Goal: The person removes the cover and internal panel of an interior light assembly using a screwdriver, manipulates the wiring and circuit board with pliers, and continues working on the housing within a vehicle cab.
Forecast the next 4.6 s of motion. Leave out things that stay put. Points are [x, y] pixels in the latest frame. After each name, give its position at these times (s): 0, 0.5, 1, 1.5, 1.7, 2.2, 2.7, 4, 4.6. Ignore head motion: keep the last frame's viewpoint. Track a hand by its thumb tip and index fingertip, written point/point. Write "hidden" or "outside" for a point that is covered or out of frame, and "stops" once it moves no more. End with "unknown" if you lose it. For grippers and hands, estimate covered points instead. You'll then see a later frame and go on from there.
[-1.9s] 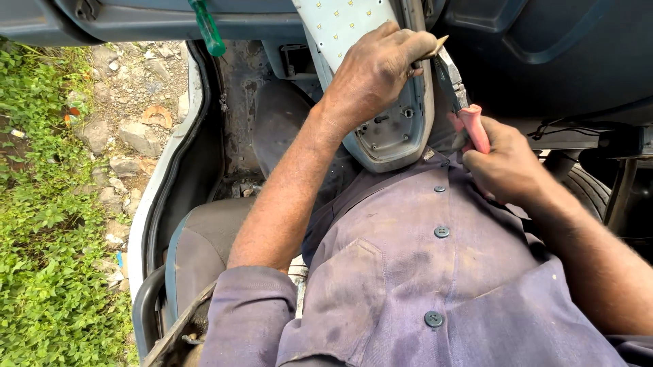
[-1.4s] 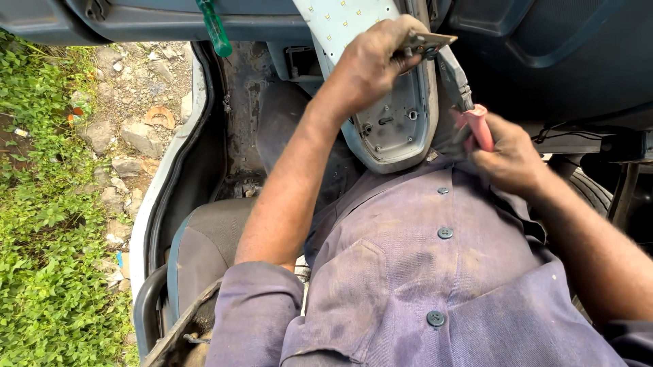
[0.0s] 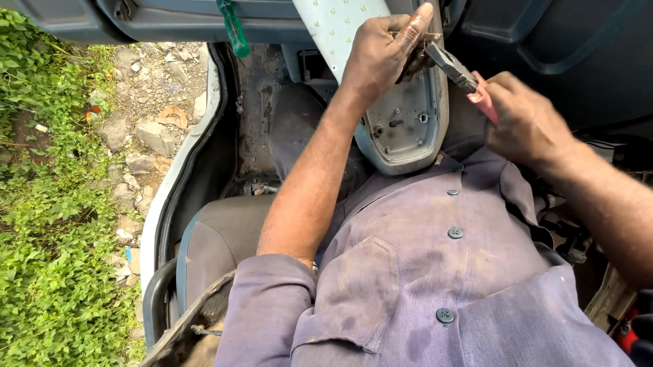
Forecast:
red-handled pliers: [472, 89] [479, 81] [471, 98] [479, 88] [486, 79] [481, 124] [492, 128] [483, 84] [466, 83]
white LED panel: [340, 22] [340, 22] [340, 22] [340, 22] [340, 22] [340, 22] [351, 20] [337, 86] [325, 163]
small beige circuit board: [424, 41] [420, 37] [428, 44] [428, 36] [423, 40] [404, 44] [398, 85] [434, 97] [423, 122]
left hand: [427, 11]/[426, 46] [427, 10]/[423, 46] [443, 44]/[439, 15] [430, 29]/[432, 30] [430, 11]/[433, 38] outside/[415, 7] [406, 84]/[413, 71] [331, 112]/[377, 71] [356, 169]/[373, 127]
right hand: [483, 108]/[474, 89] [501, 118]/[485, 73] [490, 148]/[476, 105] [490, 107]/[490, 94] [488, 94]/[485, 69] [495, 139]/[497, 118] [506, 168]/[497, 126] [471, 97]/[459, 96] [450, 106]/[441, 104]

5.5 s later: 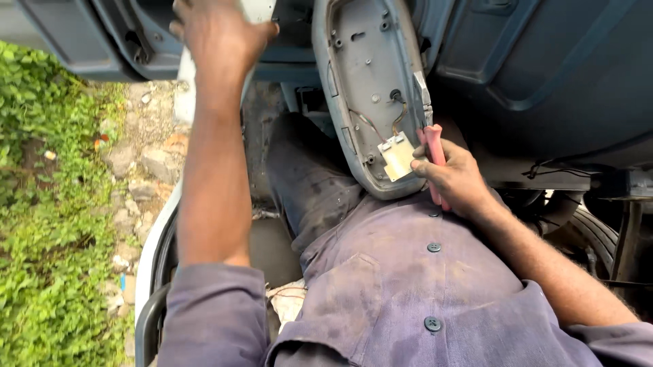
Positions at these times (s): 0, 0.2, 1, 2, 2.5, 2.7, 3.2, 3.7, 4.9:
red-handled pliers: [432, 134] [459, 135] [450, 152] [437, 156] [436, 159] [436, 164] [435, 150] [455, 164] [453, 158]
white LED panel: [227, 36] [227, 32] [229, 4] stops
right hand: [415, 163]/[418, 155] [440, 168]/[437, 152] [447, 198]/[439, 186] [485, 178]/[452, 153] [468, 190]/[449, 170] [467, 197]/[450, 189] [469, 188]/[445, 180] [491, 203]/[473, 169] [498, 184]/[458, 147]

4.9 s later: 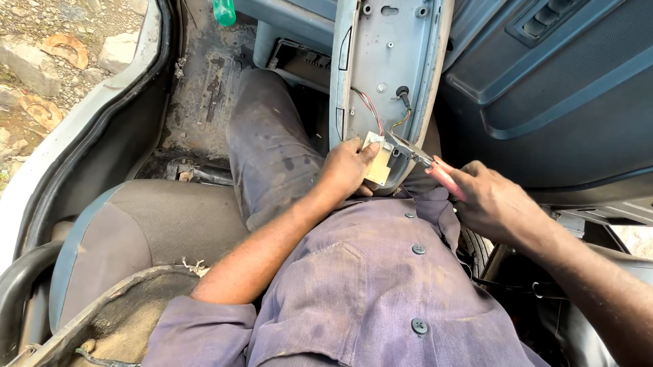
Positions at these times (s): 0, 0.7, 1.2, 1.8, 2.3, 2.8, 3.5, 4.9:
red-handled pliers: [433, 167] [436, 167] [451, 186] [443, 179] [436, 177] [440, 185] [214, 172] [169, 267]
small beige circuit board: [377, 161] [382, 159] [391, 151] [323, 153] [295, 98] hidden hidden hidden
left hand: [379, 144]/[374, 156] [379, 160]/[372, 154] [383, 153]/[379, 142] [303, 161]/[323, 149] [282, 74]/[284, 63] [344, 109]/[343, 94] [232, 123]/[228, 124] [160, 198]/[144, 197]
right hand: [466, 200]/[439, 158] [457, 216]/[435, 201] [459, 229]/[444, 200] [448, 222]/[435, 197] [445, 219]/[430, 197] [442, 226]/[431, 204] [386, 170]/[386, 143] [364, 92]/[369, 87]

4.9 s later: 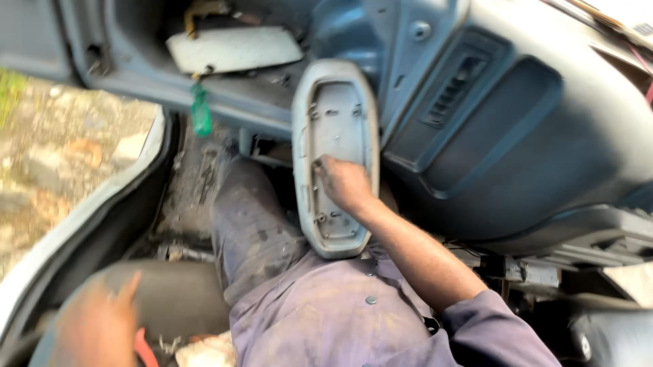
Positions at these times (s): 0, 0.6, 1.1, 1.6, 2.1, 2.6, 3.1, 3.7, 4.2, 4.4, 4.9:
red-handled pliers: [144, 349] [128, 343] stops
left hand: [141, 276]/[126, 276] [301, 172]/[308, 163] [284, 173]/[288, 169] [299, 168]/[306, 176] [288, 166]/[296, 168] [292, 165]/[302, 166] [319, 178]/[301, 169] [326, 189]/[308, 163] [334, 212]/[331, 199] [347, 201]/[353, 186] [370, 193]/[367, 174]
right hand: [319, 171]/[324, 166] [331, 181]/[316, 170] [317, 172]/[315, 164] [314, 182]/[316, 169] [319, 176]/[321, 167] [339, 187]/[339, 181] [361, 197]/[352, 194] [369, 230]/[354, 217] [387, 164]/[384, 159] [392, 165]/[387, 161] [396, 195]/[391, 188]

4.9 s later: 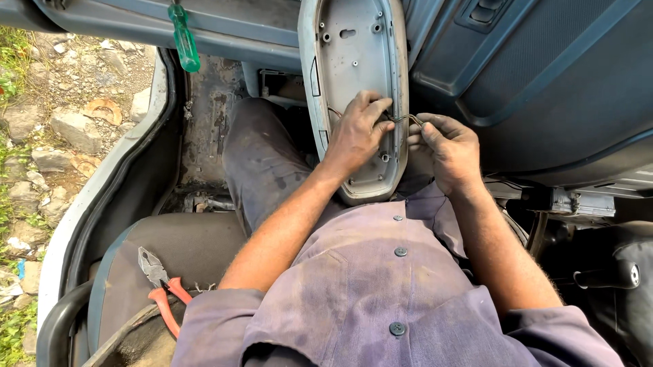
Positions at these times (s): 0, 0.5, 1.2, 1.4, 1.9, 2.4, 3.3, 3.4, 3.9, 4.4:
grey light housing with wires: [354, 87] [350, 85] [351, 89] [351, 89] [353, 88] [366, 90] [329, 78] [320, 84] [325, 89] [324, 91]
left hand: [392, 125]/[388, 102] [393, 128]/[393, 119] [379, 152]/[375, 149] [378, 152]/[375, 151] [362, 144]/[370, 135] [358, 145]/[372, 139] [380, 160]/[362, 136] [382, 157]/[357, 140] [383, 158]/[362, 144] [383, 163]/[362, 149]
right hand: [425, 125]/[418, 117] [413, 131]/[403, 126] [381, 159]/[386, 134] [376, 160]/[386, 133] [383, 144]/[397, 124] [388, 153]/[407, 132] [368, 181]/[381, 145] [362, 187]/[375, 149] [429, 118]/[417, 111] [488, 64]/[469, 58]

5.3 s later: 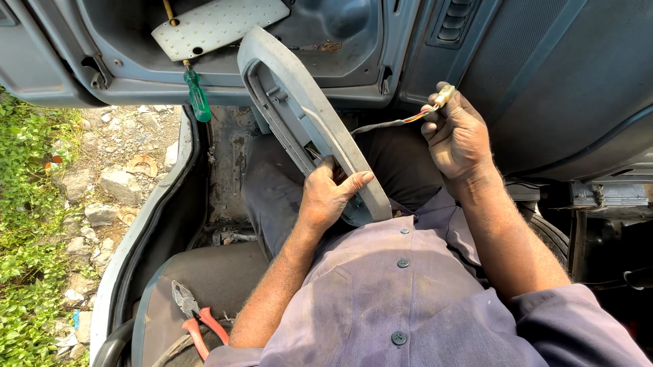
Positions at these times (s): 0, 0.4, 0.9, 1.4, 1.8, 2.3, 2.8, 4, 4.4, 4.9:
left hand: [370, 175]/[351, 168] [370, 171]/[352, 167] [377, 168]/[357, 150] [350, 171]/[348, 161] [350, 176]/[350, 163] [351, 177]/[355, 165] [356, 181]/[359, 173] [353, 166]/[354, 173] [350, 165]/[354, 170] [352, 164]/[356, 167]
right hand: [455, 90]/[440, 86] [453, 92]/[434, 95] [447, 113]/[431, 117] [441, 133]/[422, 139] [363, 170]/[381, 137] [368, 168]/[379, 131] [361, 164]/[357, 166] [364, 159]/[364, 163] [365, 159]/[362, 164] [366, 166]/[356, 169]

